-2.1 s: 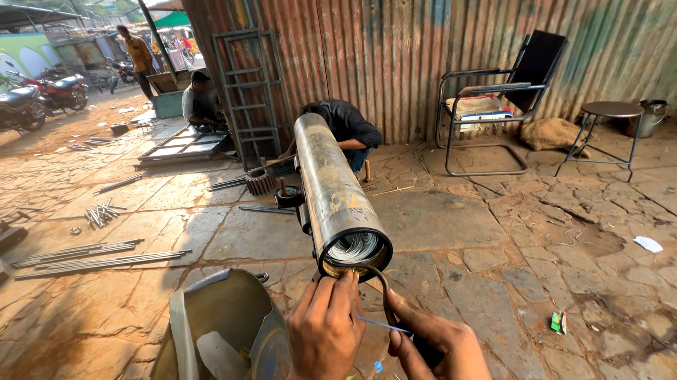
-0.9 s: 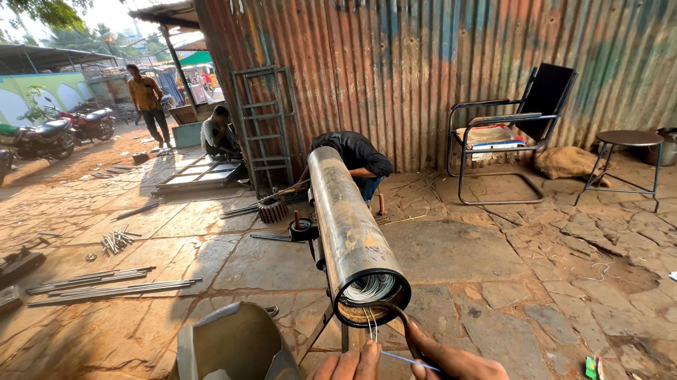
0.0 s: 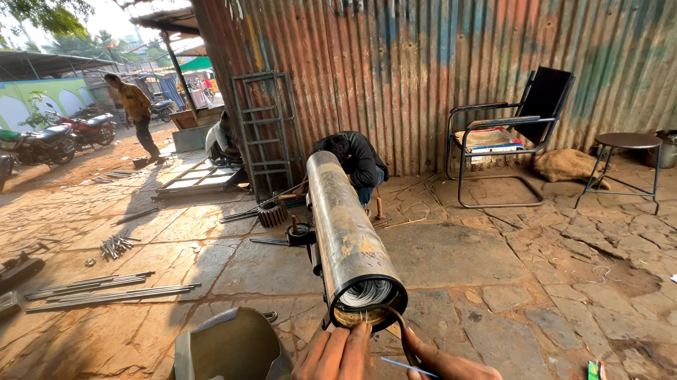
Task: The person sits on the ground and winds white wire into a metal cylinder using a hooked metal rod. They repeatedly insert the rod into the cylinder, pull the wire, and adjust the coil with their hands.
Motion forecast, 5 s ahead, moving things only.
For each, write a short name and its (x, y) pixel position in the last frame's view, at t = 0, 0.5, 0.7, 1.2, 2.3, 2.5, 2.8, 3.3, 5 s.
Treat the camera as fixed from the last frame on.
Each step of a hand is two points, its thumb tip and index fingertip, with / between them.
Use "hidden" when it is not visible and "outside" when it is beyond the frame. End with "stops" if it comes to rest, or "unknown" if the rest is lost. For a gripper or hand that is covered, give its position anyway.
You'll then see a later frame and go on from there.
white wire loop: (364, 317) (376, 332) (380, 343) (377, 362) (370, 359) (365, 354) (364, 349) (369, 352) (393, 349)
thin blue stick: (407, 366) (423, 323) (435, 324) (465, 378) (482, 371) (480, 364) (480, 364) (486, 370) hidden
thick black cable: (404, 331) (462, 341) outside outside outside outside outside outside (416, 336)
left hand: (365, 340)/(358, 329) (374, 365)/(367, 351) (373, 378)/(369, 358) (363, 377)/(360, 370) (355, 376)/(358, 375) (342, 377)/(346, 374) (347, 364)/(350, 361) (353, 366)/(358, 359) (365, 345)/(357, 346)
right hand: (412, 362)/(408, 327) (432, 334)/(421, 304) (441, 335)/(427, 306) (436, 345)/(442, 344) (420, 340)/(426, 340) (418, 338)/(424, 338) (417, 341)/(423, 340) (413, 338)/(421, 336) (426, 353)/(432, 357)

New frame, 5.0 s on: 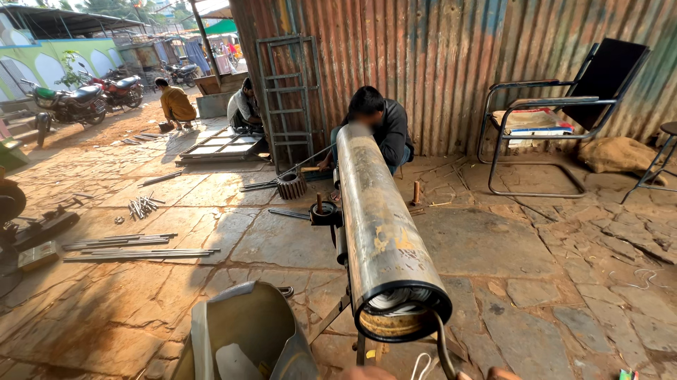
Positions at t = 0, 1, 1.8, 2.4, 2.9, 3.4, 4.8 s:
white wire loop: (421, 367) outside outside outside hidden hidden (402, 231)
thick black cable: (442, 346) outside stops
left hand: (389, 358)/(379, 357) outside outside outside outside (409, 239)/(409, 267) (415, 231)/(417, 268)
right hand: (451, 364)/(456, 369) outside unknown

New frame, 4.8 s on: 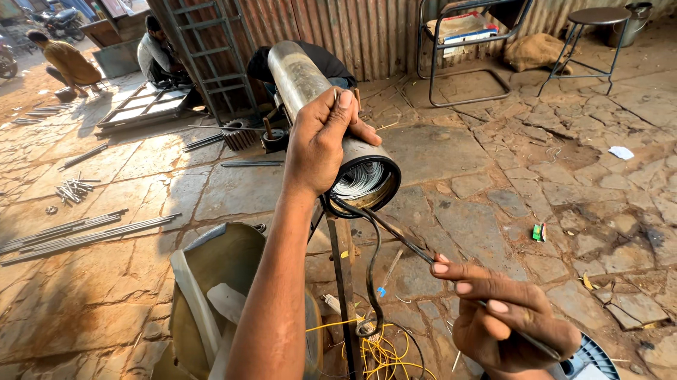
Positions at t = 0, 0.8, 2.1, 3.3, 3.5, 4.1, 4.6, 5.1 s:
white wire loop: (336, 95) hidden hidden (374, 96) (378, 95) (378, 104) (368, 143) (368, 147)
metal rod tool: (450, 271) (414, 260) (378, 236) (464, 226) (464, 227) (470, 220) (522, 252) (505, 242)
left hand: (345, 91)/(353, 124) (352, 93)/(360, 126) (341, 92)/(351, 125) (384, 96)/(385, 129) (384, 97)/(386, 125) (383, 103)/(389, 130) (373, 118)/(381, 135) (371, 124)/(381, 140)
right hand: (499, 327)/(502, 298) (451, 331)/(453, 306) (402, 263)/(386, 256) (457, 225)/(451, 224) (460, 226)/(453, 226) (462, 220)/(462, 219) (516, 249)/(506, 244) (498, 245)/(495, 237)

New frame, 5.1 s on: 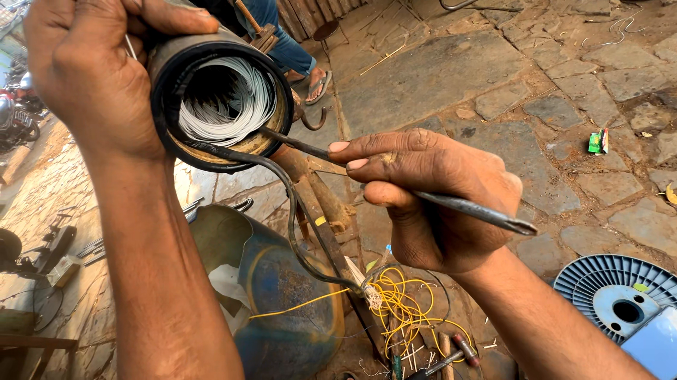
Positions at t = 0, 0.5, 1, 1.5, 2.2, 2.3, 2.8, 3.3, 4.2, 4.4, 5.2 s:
metal rod tool: (386, 177) (355, 206) (394, 192) (362, 205) (380, 172) (382, 169) (378, 176) (357, 202) (375, 172) (376, 184) (378, 174)
left hand: outside/(156, 28) outside/(145, 36) (95, 4)/(143, 40) (105, 0)/(159, 31) outside/(148, 23) outside/(151, 25) outside/(173, 18) outside/(144, 51) (101, 8)/(135, 48) (114, 20)/(141, 47) (95, 19)/(119, 61)
right hand: (361, 188)/(375, 171) (343, 227)/(350, 200) (372, 195)/(376, 183) (342, 226)/(343, 195) (386, 189)/(371, 170) (388, 181)/(374, 164) (352, 183)/(361, 169) (344, 212)/(346, 188) (370, 186)/(365, 166) (363, 198)/(362, 178) (378, 180)/(369, 179)

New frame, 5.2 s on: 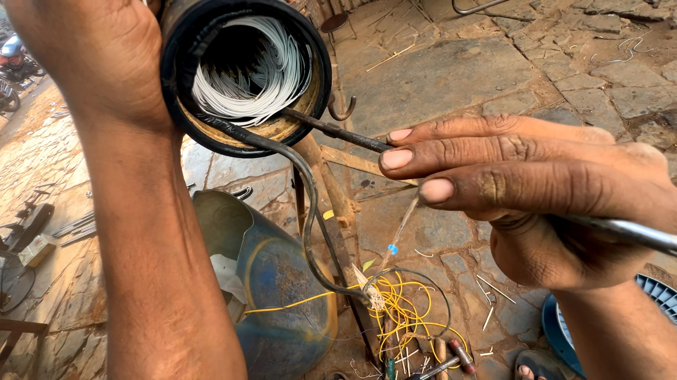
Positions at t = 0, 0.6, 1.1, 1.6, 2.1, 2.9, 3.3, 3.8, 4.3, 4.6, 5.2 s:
white wire loop: hidden hidden outside outside outside (186, 247) (190, 159) (193, 136) (210, 133) (209, 139) (207, 125)
thick black cable: (313, 206) (313, 206) (313, 206) (313, 206) (313, 206) (345, 248) (482, 318) (455, 305) (450, 300) (454, 303) (450, 293)
metal rod tool: (471, 177) (460, 181) (460, 176) (474, 179) outside hidden hidden hidden hidden hidden hidden
left hand: outside/(126, 14) outside/(129, 12) outside/(149, 9) outside outside (181, 291)/(139, 282) (217, 182)/(176, 188) (228, 159)/(192, 160) (234, 147)/(199, 153) (234, 161)/(197, 153) (224, 141)/(194, 129)
right hand: (477, 185)/(451, 182) (472, 183)/(445, 177) (468, 174)/(440, 177) (465, 177)/(444, 172) unknown

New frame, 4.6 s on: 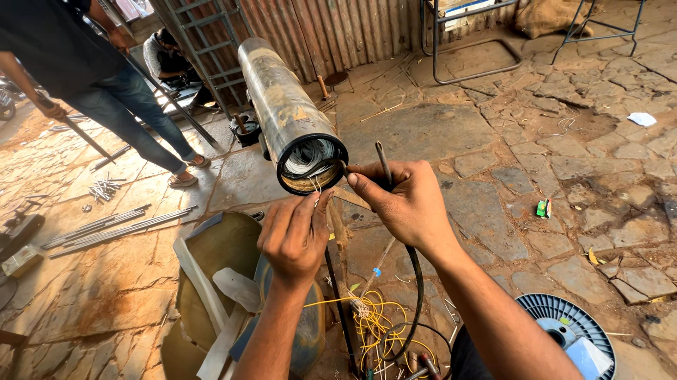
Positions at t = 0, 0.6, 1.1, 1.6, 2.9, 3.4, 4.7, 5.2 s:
thick black cable: (413, 255) (411, 251) (405, 262) (371, 194) (328, 225) (327, 227) (336, 238) (332, 243)
left hand: (323, 195)/(314, 191) (319, 186)/(310, 181) (309, 191)/(304, 180) (298, 187)/(295, 179) (297, 189)/(293, 186) (297, 191)/(293, 188) (303, 201)/(295, 206) (302, 216)/(293, 210)
right hand: (351, 177)/(349, 170) (349, 176)/(346, 170) (344, 183)/(341, 179) (337, 194)/(337, 186) (374, 277)/(378, 273) (343, 205)/(338, 184) (318, 191)/(325, 188) (311, 195)/(315, 191)

